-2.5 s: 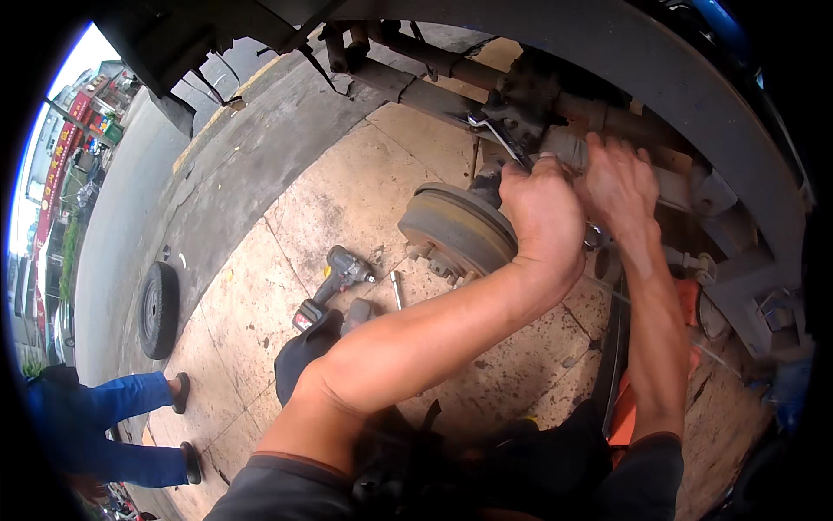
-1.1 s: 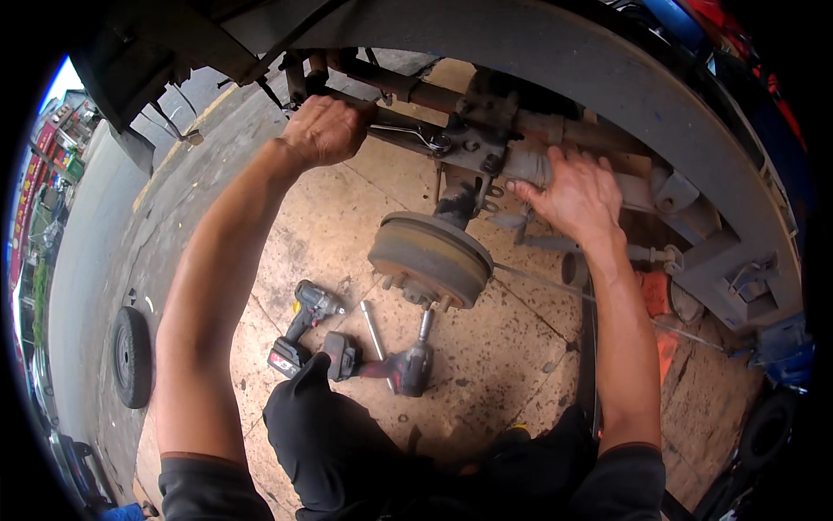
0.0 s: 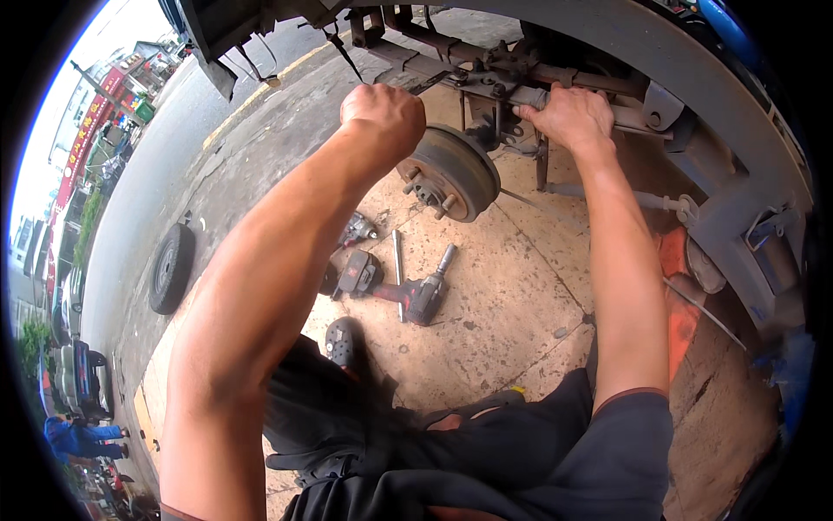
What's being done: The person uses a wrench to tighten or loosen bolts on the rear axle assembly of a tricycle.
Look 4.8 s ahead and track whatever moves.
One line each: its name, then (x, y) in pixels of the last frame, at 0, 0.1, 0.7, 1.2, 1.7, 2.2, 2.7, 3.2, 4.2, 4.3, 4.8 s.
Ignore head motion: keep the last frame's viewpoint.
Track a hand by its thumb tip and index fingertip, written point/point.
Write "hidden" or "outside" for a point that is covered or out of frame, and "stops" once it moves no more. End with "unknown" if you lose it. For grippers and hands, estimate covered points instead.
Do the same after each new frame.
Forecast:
silver offset ring wrench: (427, 85) (421, 82) (413, 64) (430, 64) (440, 59) (443, 59) (444, 65) (432, 67) (406, 33) (411, 43) (423, 69)
left hand: (398, 116)/(390, 123) (383, 106)/(375, 112) (360, 72)/(369, 67) (381, 54)/(397, 54) (398, 36)/(412, 41) (402, 40)/(421, 40) (397, 47)/(406, 49) (385, 54)/(383, 59) (355, 76)/(356, 80) (353, 66)/(355, 70) (376, 59)/(389, 59)
right hand: (521, 111)/(558, 105) (518, 111)/(555, 101) (532, 117)/(569, 103) (531, 120)/(572, 97) (534, 121)/(572, 100) (536, 121)/(573, 100) (532, 120)/(574, 97) (531, 117)/(571, 103) (523, 112)/(561, 103) (530, 116)/(569, 103) (530, 120)/(571, 98)

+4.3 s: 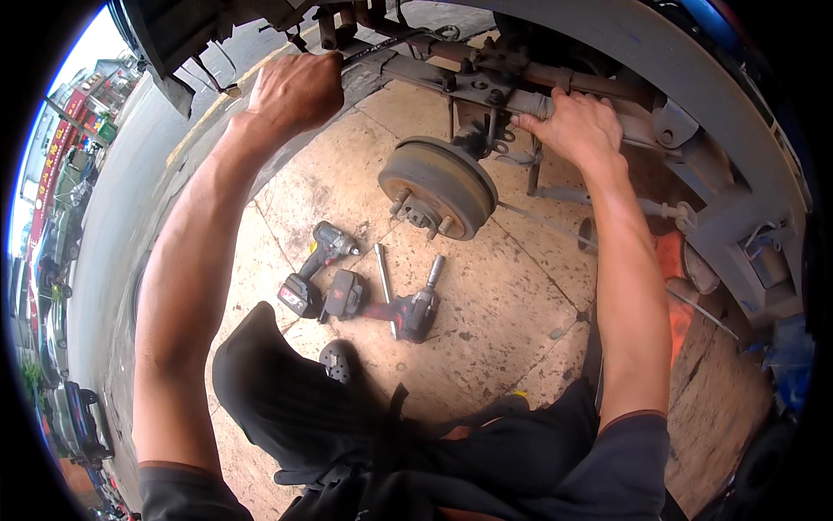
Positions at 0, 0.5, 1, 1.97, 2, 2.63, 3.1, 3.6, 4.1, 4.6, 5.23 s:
silver offset ring wrench: (385, 44) (397, 71) (414, 58) (410, 63) (408, 63) (404, 90) (381, 71) (401, 66) (397, 70) (410, 88) (408, 70)
left hand: (320, 76)/(322, 79) (344, 63)/(358, 62) (371, 39)/(381, 32) (364, 49)/(367, 49) (362, 50)/(363, 50) (372, 133)/(363, 143) (320, 87)/(334, 80) (345, 52)/(360, 51) (335, 71)/(338, 71) (369, 122)/(359, 132) (368, 99)/(363, 110)

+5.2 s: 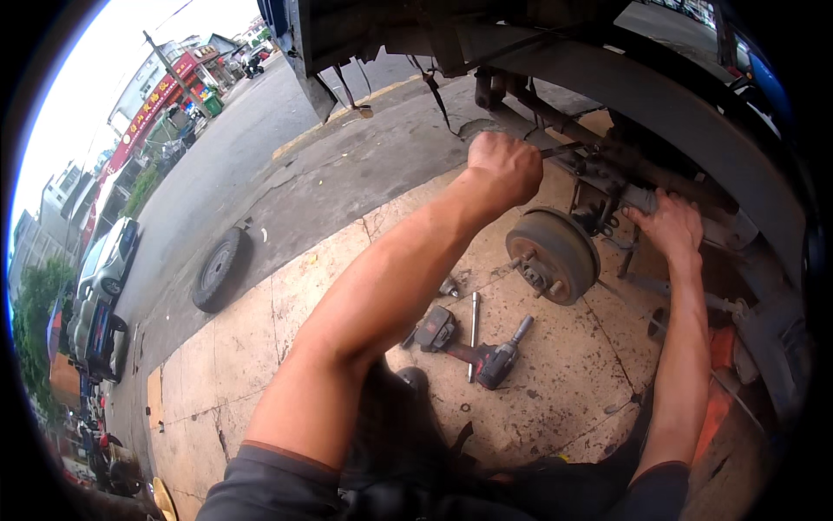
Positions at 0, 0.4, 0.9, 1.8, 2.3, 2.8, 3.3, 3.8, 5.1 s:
silver offset ring wrench: (556, 151) (525, 130) (540, 143) (546, 138) (526, 145) (549, 160) (529, 140) (545, 136) (555, 139)
left hand: (521, 167)/(513, 175) (471, 123)/(484, 121) (499, 119)/(513, 122) (515, 109)/(521, 109) (487, 146)/(479, 150) (510, 173)/(498, 179) (477, 133)/(487, 131) (508, 105)/(513, 103) (514, 109)/(509, 112)

